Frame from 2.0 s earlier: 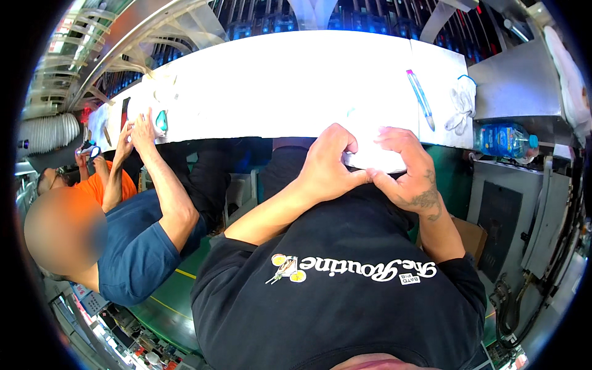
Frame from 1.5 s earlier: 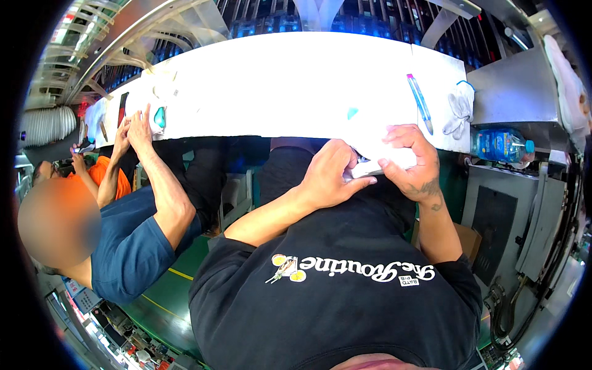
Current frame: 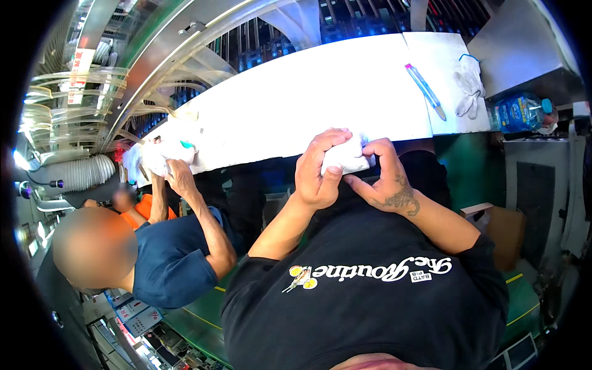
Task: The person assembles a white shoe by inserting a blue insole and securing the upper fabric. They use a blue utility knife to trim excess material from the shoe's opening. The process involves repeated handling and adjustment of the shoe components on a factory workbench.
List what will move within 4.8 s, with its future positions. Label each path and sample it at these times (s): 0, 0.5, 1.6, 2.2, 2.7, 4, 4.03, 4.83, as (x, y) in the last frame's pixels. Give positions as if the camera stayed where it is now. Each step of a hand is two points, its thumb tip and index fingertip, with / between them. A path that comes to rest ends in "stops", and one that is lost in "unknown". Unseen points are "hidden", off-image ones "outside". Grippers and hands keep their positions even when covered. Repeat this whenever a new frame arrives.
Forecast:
white shoe on a blue last: (350, 155) (363, 161) (336, 134) (331, 135) (329, 132) (333, 120) (332, 120) (323, 123)
left hand: (339, 166)/(343, 140) (367, 179)/(361, 149) (325, 159)/(318, 130) (336, 161)/(324, 131) (328, 147)/(316, 126) (331, 143)/(324, 103) (330, 143)/(323, 102) (309, 117)/(286, 102)
right hand: (352, 179)/(365, 153) (367, 189)/(371, 180) (327, 169)/(335, 146) (328, 164)/(342, 147) (330, 159)/(346, 134) (335, 149)/(344, 131) (335, 148)/(344, 130) (330, 133)/(346, 109)

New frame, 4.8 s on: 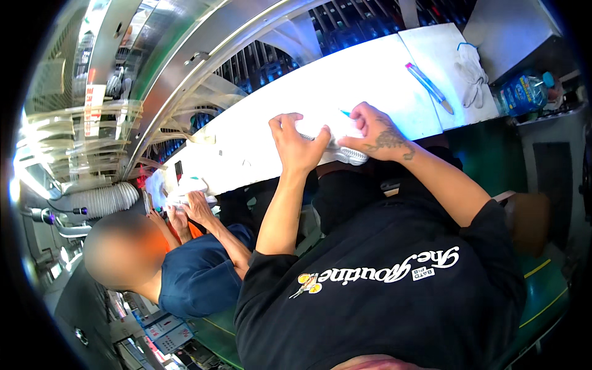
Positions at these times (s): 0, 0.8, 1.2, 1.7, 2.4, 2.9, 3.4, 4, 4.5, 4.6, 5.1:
white shoe on a blue last: (335, 134) (371, 147) (379, 145) (379, 148) (377, 156) (371, 156) (388, 148) (379, 179) (372, 171) (371, 169) (361, 160)
left hand: (321, 130)/(298, 119) (363, 167)/(354, 134) (364, 178)/(373, 152) (369, 176)/(372, 148) (372, 184)/(376, 157) (367, 177)/(364, 157) (391, 180)/(378, 164) (374, 173)/(365, 156) (380, 181)/(354, 159) (379, 180)/(353, 159) (376, 169)/(354, 150)
right hand: (342, 143)/(355, 117) (363, 87)/(369, 82) (367, 89)/(371, 86) (364, 101)/(368, 95) (357, 117)/(359, 109) (353, 120)/(356, 112) (386, 112)/(378, 97) (379, 182)/(374, 150) (369, 180)/(359, 141) (367, 179)/(359, 140) (363, 179)/(359, 141)

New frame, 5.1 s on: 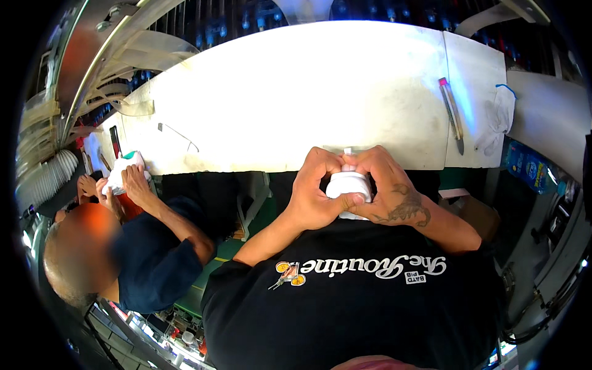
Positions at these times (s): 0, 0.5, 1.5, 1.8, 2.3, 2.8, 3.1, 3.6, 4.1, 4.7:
white shoe on a blue last: (349, 185) (357, 190) (370, 221) (370, 215) (315, 212) (323, 208) (323, 211) (360, 195) (366, 203) (363, 209)
blue utility knife: (452, 114) (452, 114) (452, 114) (452, 114) (452, 114) (452, 114) (452, 114) (445, 109) (451, 206) (417, 211)
left hand: (365, 203)/(342, 169) (366, 189)/(351, 142) (375, 242)/(386, 225) (375, 237)/(388, 218) (328, 231)/(305, 188) (334, 231)/(318, 197) (332, 228)/(309, 199) (350, 223)/(348, 186) (356, 227)/(362, 199) (357, 227)/(371, 207)
right hand: (345, 205)/(352, 162) (345, 200)/(360, 138) (375, 240)/(380, 156) (357, 231)/(375, 154) (335, 218)/(331, 215) (333, 215)/(343, 198) (370, 180)/(394, 148) (430, 109)/(435, 95) (450, 157)/(444, 171) (446, 157)/(432, 183)

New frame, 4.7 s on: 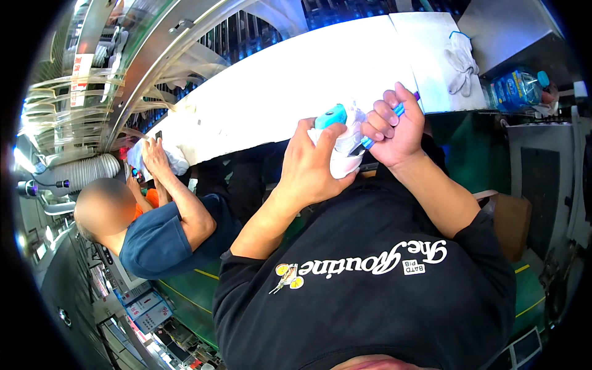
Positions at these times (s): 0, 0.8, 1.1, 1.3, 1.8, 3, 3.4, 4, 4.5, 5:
white shoe on a blue last: (343, 139) (353, 146) (357, 147) (357, 146) (341, 137) (334, 139) (334, 113) (336, 106) (340, 102) (343, 105)
blue utility knife: (385, 124) (389, 150) (394, 145) (399, 124) (384, 119) (364, 103) (389, 85) (369, 76) (367, 79) (366, 89)
left hand: (348, 168)/(344, 127) (357, 173)/(360, 136) (369, 181)/(371, 148) (365, 180)/(368, 149) (347, 170)/(342, 131) (350, 162)/(335, 126) (342, 142)/(324, 110) (339, 127)/(316, 94) (343, 115)/(319, 84) (349, 119)/(326, 88)
right hand: (399, 81)/(396, 105) (405, 114)/(407, 130) (410, 109)/(412, 127) (400, 87)/(406, 106) (388, 84)/(395, 102) (357, 67)/(367, 80) (402, 45)/(399, 64) (374, 35)/(374, 59) (371, 43)/(373, 62) (365, 58)/(370, 75)

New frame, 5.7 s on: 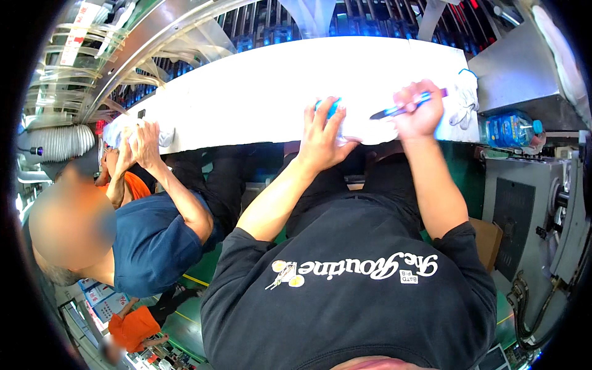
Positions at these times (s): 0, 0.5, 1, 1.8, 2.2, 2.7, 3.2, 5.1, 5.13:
white shoe on a blue last: (356, 122) (357, 124) (358, 124) (351, 120) (358, 126) (390, 116) (361, 105) stops
blue utility knife: (408, 105) (395, 123) (394, 123) (390, 118) (401, 141) (426, 150) (395, 92) (389, 97) (389, 99)
left hand: (351, 139)/(345, 110) (350, 140)/(344, 109) (351, 138)/(347, 109) (344, 135)/(336, 101) (356, 147)/(348, 108) (381, 136)/(382, 89) (346, 126)/(350, 89) (347, 128)/(355, 89) (346, 128)/(356, 88)
right hand: (424, 80)/(422, 94) (360, 144)/(374, 101) (354, 136)/(375, 104) (362, 146)/(368, 98) (379, 147)/(389, 115) (407, 156)/(413, 132) (418, 55)/(397, 65) (394, 65)/(388, 87) (396, 68)/(389, 90)

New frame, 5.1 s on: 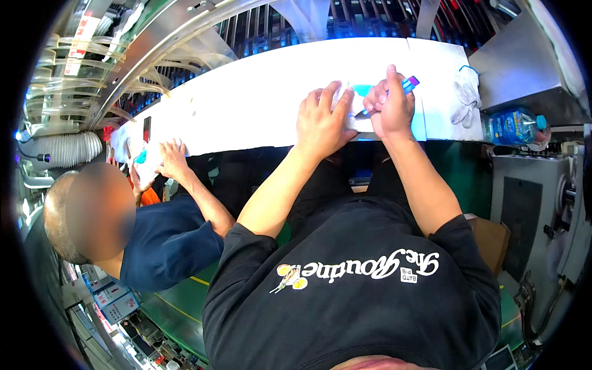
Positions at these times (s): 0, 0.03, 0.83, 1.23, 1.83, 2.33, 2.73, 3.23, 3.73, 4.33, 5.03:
white shoe on a blue last: (357, 109) (358, 110) (356, 120) (362, 123) (366, 122) (367, 126) (367, 128) (368, 130) (367, 131) (369, 127) (370, 125)
blue utility knife: (387, 98) (386, 100) (389, 122) (391, 114) (388, 108) (401, 102) (411, 118) (425, 123) (412, 112) (407, 117) (409, 120)
left hand: (348, 130)/(354, 91) (347, 131)/(354, 90) (347, 137)/(357, 100) (347, 140)/(357, 104) (346, 139)/(360, 99) (359, 145)/(359, 106) (358, 147)/(362, 107) (361, 143)/(362, 107) (360, 144)/(361, 110) (358, 142)/(362, 105) (359, 139)/(363, 101)
right hand: (391, 65)/(386, 88) (392, 68)/(387, 91) (384, 101)/(388, 119) (372, 122)/(385, 98) (368, 113)/(380, 95) (390, 89)/(390, 105) (422, 86)/(413, 105) (429, 94)/(422, 109) (403, 96)/(407, 111) (416, 85)/(414, 104) (421, 91)/(416, 111)

